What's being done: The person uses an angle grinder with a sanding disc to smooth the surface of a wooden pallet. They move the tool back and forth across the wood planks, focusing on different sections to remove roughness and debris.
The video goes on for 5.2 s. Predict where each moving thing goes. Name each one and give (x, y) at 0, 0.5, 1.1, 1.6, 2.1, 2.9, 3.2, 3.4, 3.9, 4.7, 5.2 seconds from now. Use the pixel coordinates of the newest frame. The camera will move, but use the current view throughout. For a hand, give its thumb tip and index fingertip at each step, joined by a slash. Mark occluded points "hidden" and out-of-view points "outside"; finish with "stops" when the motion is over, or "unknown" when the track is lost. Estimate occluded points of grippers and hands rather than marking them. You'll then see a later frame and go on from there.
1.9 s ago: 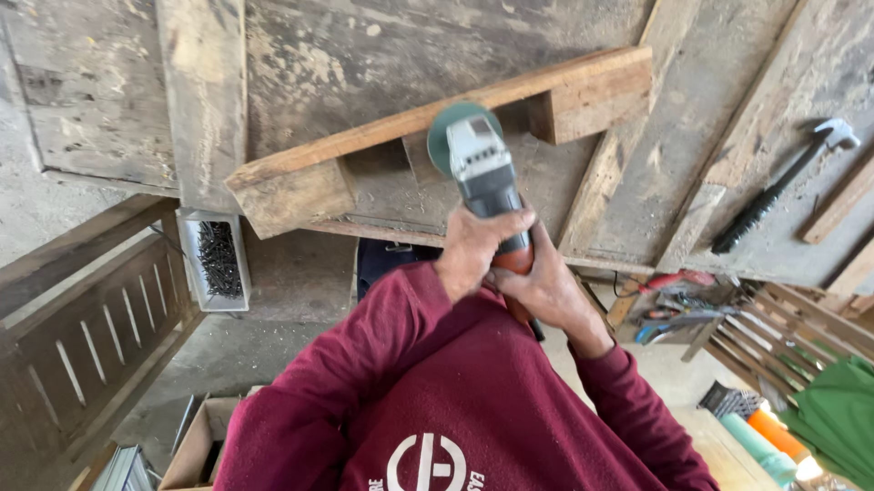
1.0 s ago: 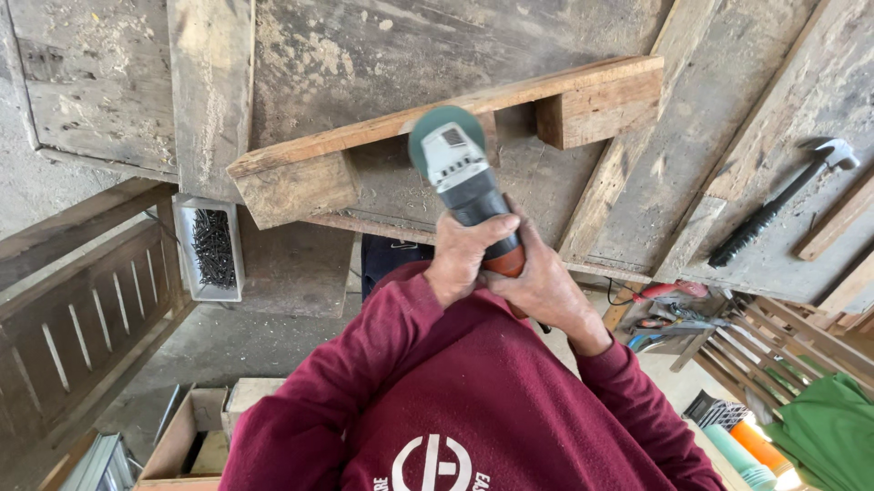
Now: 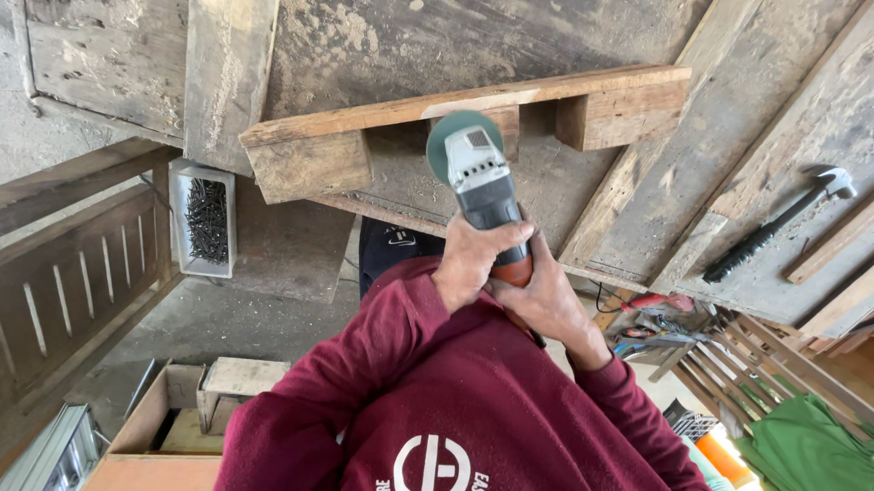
angle grinder with green sanding disc: (486, 196) (488, 215) (497, 213) (522, 184) (552, 215) (503, 240) (534, 239) (551, 238) (534, 244) (543, 231) (542, 195)
left hand: (530, 238)/(522, 228) (529, 233)/(522, 221) (537, 235)/(527, 220) (560, 232)/(550, 223) (595, 237)/(582, 223) (541, 269)/(531, 249) (568, 271)/(556, 250) (585, 272)/(571, 245) (570, 275)/(561, 251) (579, 256)/(566, 235) (577, 241)/(564, 226)
right hand: (495, 288)/(526, 219) (491, 292)/(510, 229) (499, 292)/(520, 231) (525, 283)/(543, 232) (550, 292)/(575, 222) (519, 319)/(541, 238) (536, 311)/(567, 236) (545, 310)/(576, 239) (529, 309)/(568, 237) (526, 301)/(556, 242) (530, 287)/(565, 220)

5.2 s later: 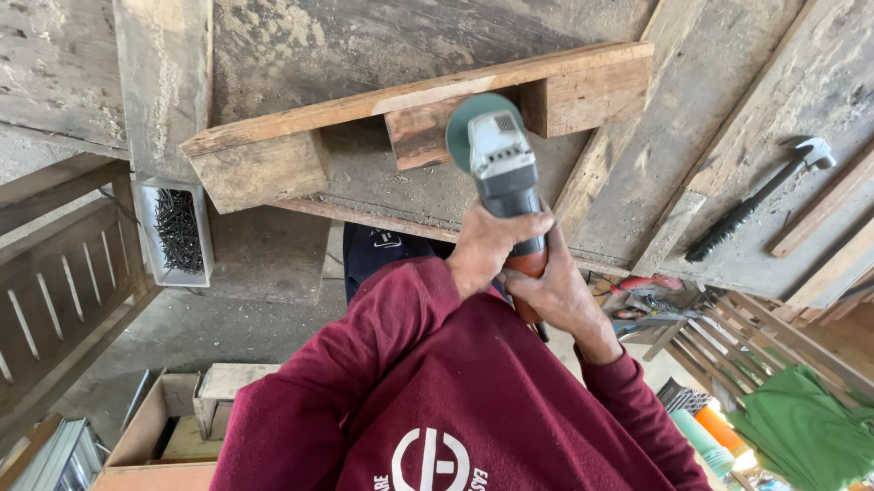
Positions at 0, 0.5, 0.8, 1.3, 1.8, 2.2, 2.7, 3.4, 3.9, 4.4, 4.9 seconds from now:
angle grinder with green sanding disc: (508, 184) (482, 219) (476, 227) (485, 195) (491, 227) (455, 207) (464, 209) (445, 227) (441, 205) (494, 173) (542, 155)
left hand: (546, 230)/(534, 215) (524, 237)/(514, 216) (518, 242)/(510, 224) (524, 248)/(514, 231) (531, 256)/(521, 235) (493, 244)/(487, 224) (506, 242)/(502, 224) (485, 249)/(478, 224) (482, 241)/(477, 226) (532, 211)/(522, 194) (580, 195)/(570, 176)
right hand: (502, 281)/(535, 208) (483, 291)/(517, 209) (478, 297)/(510, 224) (484, 292)/(509, 237) (485, 306)/(521, 241) (457, 292)/(495, 209) (468, 291)/(511, 209) (448, 299)/(483, 213) (455, 293)/(481, 206) (487, 261)/(523, 189) (531, 244)/(572, 174)

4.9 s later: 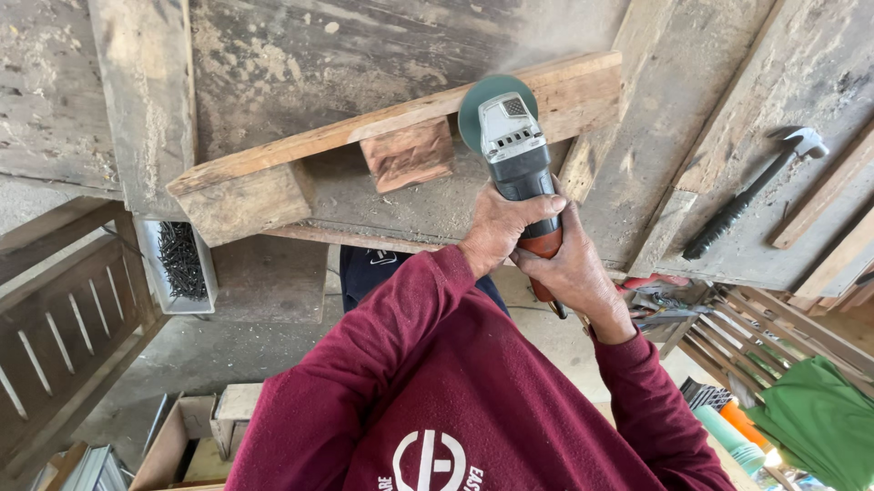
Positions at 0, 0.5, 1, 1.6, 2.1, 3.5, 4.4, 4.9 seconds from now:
angle grinder with green sanding disc: (520, 166) (563, 147) (606, 131) (650, 125) (679, 119) (488, 233) (444, 235) (504, 234)
left hand: (559, 203)/(549, 185) (605, 182)/(594, 167) (647, 167)/(632, 154) (690, 162)/(671, 151) (713, 158)/(695, 145) (529, 267)/(517, 248) (476, 281)/(472, 264) (537, 267)/(531, 247)
right hand: (516, 254)/(552, 183) (558, 233)/(594, 159) (598, 217)/(632, 151) (636, 206)/(673, 138) (646, 200)/(679, 159) (493, 318)/(527, 241) (444, 327)/(482, 256) (501, 310)/(539, 240)

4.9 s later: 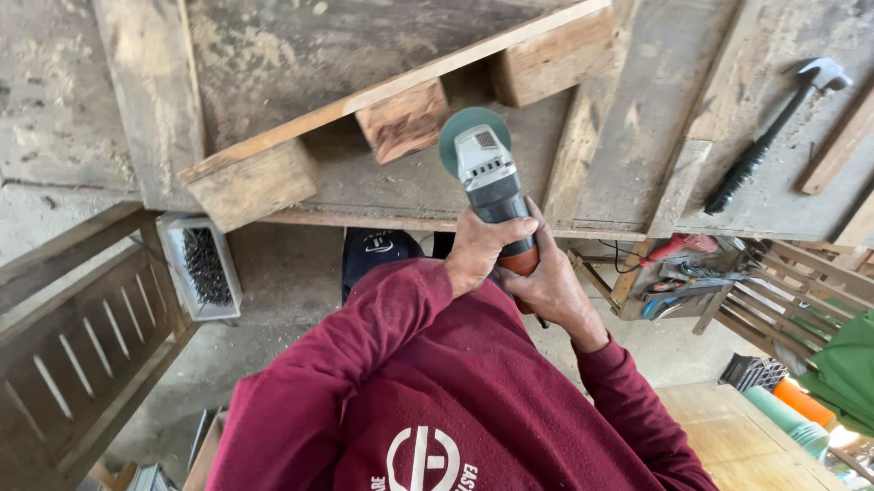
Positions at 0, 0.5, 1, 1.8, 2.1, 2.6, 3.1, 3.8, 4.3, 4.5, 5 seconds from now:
angle grinder with green sanding disc: (494, 195) (560, 152) (555, 137) (575, 132) (589, 153) (603, 148) (651, 132) (622, 151) (634, 113) (633, 95) (632, 89)
left hand: (530, 223)/(523, 207) (601, 183)/(590, 171) (602, 164)/(587, 155) (627, 157)/(610, 146) (634, 171)/(616, 157) (646, 173)/(629, 158) (689, 165)/(675, 157) (662, 175)/(648, 159) (681, 140)/(664, 130) (678, 116)/(661, 98) (683, 123)/(667, 120)
right hand: (499, 273)/(532, 199) (557, 238)/(589, 166) (565, 220)/(591, 145) (589, 221)/(613, 147) (591, 225)/(622, 142) (616, 229)/(638, 157) (640, 212)/(677, 141) (631, 221)/(651, 148) (636, 196)/(660, 126) (634, 180)/(652, 117) (631, 184)/(647, 134)

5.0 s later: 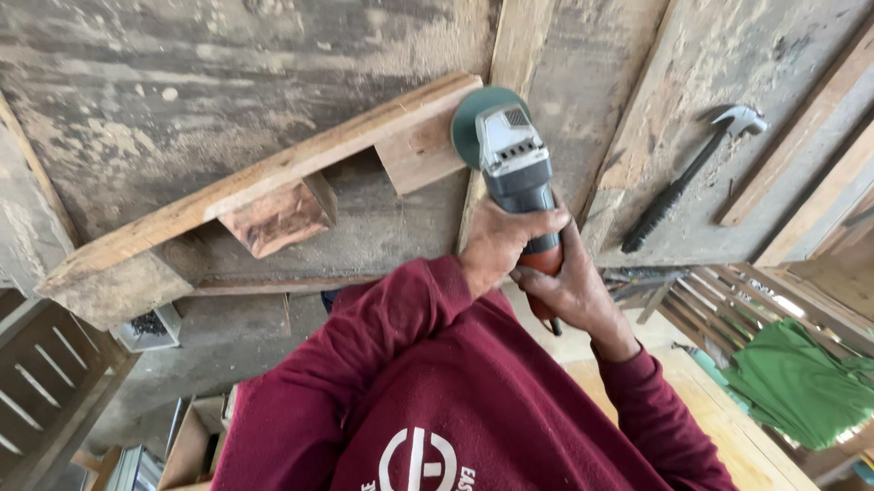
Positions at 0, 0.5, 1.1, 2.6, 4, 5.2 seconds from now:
angle grinder with green sanding disc: (519, 180) (512, 216) (492, 206) (514, 194) (534, 226) (180, 348)
left hand: (561, 229)/(552, 217) (555, 236)/(544, 218) (536, 233)/(520, 209) (557, 241)/(547, 221) (571, 268)/(558, 241) (213, 372)/(208, 345)
right hand: (518, 280)/(542, 219) (511, 292)/(543, 209) (495, 290)/(527, 204) (518, 289)/(553, 216) (532, 314)/(571, 242) (225, 422)/(229, 330)

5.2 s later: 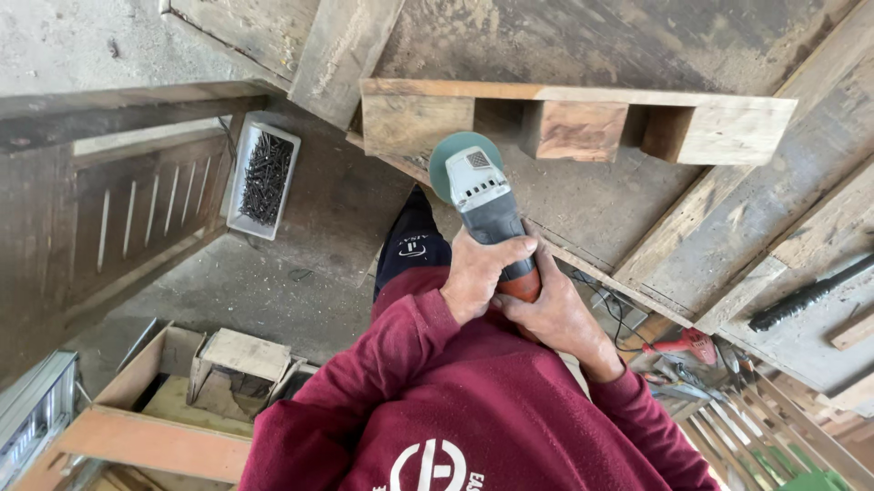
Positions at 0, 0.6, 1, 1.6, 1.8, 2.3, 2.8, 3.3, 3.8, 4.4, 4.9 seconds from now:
angle grinder with green sanding disc: (490, 213) (450, 169) (415, 159) (514, 166) (530, 166) (585, 175) (498, 159) (397, 161) (460, 172) (405, 203) (394, 182)
left hand: (533, 241)/(522, 219) (491, 199)/(482, 181) (456, 186)/(451, 173) (551, 199)/(544, 186) (567, 198)/(558, 184) (622, 217)/(611, 199) (535, 193)/(530, 174) (437, 185)/(434, 173) (495, 204)/(494, 185) (439, 218)/(435, 201) (432, 215)/(426, 198)
right hand: (496, 297)/(529, 217) (459, 255)/(492, 169) (442, 251)/(467, 162) (518, 254)/(560, 177) (525, 255)/(572, 179) (566, 259)/(615, 193) (498, 247)/(539, 174) (416, 250)/(449, 162) (462, 259)/(498, 175) (421, 283)/(448, 193) (422, 278)/(448, 198)

